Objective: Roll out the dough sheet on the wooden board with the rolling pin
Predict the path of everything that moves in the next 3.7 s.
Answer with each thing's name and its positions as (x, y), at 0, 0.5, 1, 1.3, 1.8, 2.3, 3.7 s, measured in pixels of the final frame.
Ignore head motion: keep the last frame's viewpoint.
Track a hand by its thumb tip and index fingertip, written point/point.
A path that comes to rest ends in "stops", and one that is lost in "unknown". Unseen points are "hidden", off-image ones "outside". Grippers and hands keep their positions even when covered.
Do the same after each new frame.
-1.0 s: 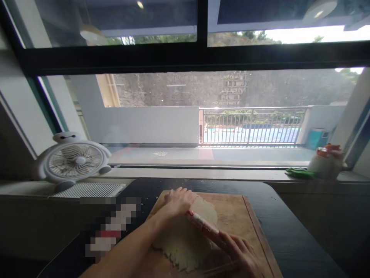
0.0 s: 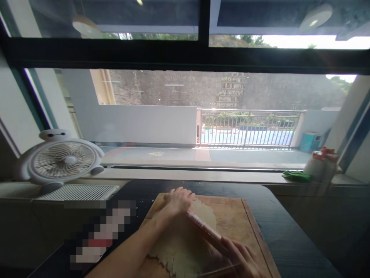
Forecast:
wooden rolling pin: (195, 220) (194, 222) (198, 217) (190, 229) (199, 218) (196, 225) (190, 230)

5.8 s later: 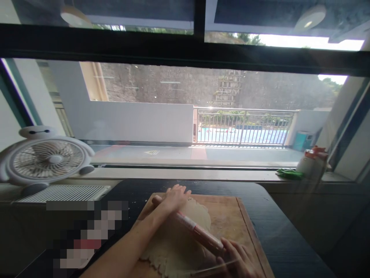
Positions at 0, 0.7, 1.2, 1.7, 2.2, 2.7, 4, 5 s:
wooden rolling pin: (186, 222) (179, 229) (180, 228) (175, 244) (180, 215) (174, 250) (174, 248) (176, 246)
left hand: (191, 191)/(188, 193) (176, 202)/(176, 199) (179, 198)/(179, 196) (154, 231)/(160, 218) (180, 190)/(177, 191) (165, 240)/(170, 221) (166, 235)/(169, 216) (168, 241)/(172, 217)

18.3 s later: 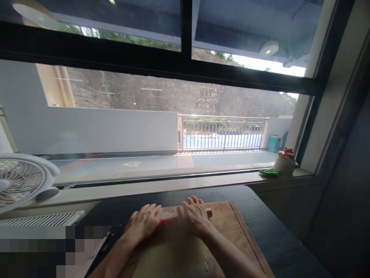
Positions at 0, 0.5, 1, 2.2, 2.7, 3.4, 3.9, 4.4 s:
wooden rolling pin: (171, 221) (172, 224) (172, 238) (173, 239) (173, 237) (173, 235) (173, 243) (171, 247)
left hand: (160, 213)/(162, 209) (161, 214)/(161, 211) (157, 233)/(161, 223) (159, 229)/(162, 218) (161, 228)/(162, 220) (164, 215)/(164, 213) (161, 236)/(161, 226) (156, 235)/(159, 227)
right hand: (180, 207)/(183, 208) (180, 213)/(183, 214) (183, 247)/(184, 231) (188, 229)/(188, 223) (186, 228)/(188, 227) (186, 218)/(187, 219) (184, 244)/(185, 238) (179, 242)/(180, 231)

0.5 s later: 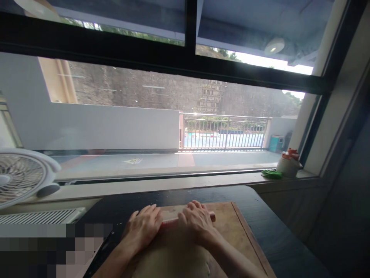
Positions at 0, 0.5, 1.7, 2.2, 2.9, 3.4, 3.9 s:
wooden rolling pin: (172, 225) (173, 240) (174, 241) (174, 238) (173, 236) (174, 244) (171, 249)
left hand: (162, 215)/(162, 210) (157, 234)/(162, 224) (159, 230)/(162, 219) (161, 229)/(162, 220) (164, 215)/(165, 213) (161, 237)/(162, 227) (156, 236)/(159, 227)
right hand: (181, 214)/(184, 215) (184, 250)/(185, 232) (189, 231)/(189, 225) (187, 230)/(189, 229) (187, 219)/(188, 220) (184, 246)/(186, 240) (179, 244)/(180, 232)

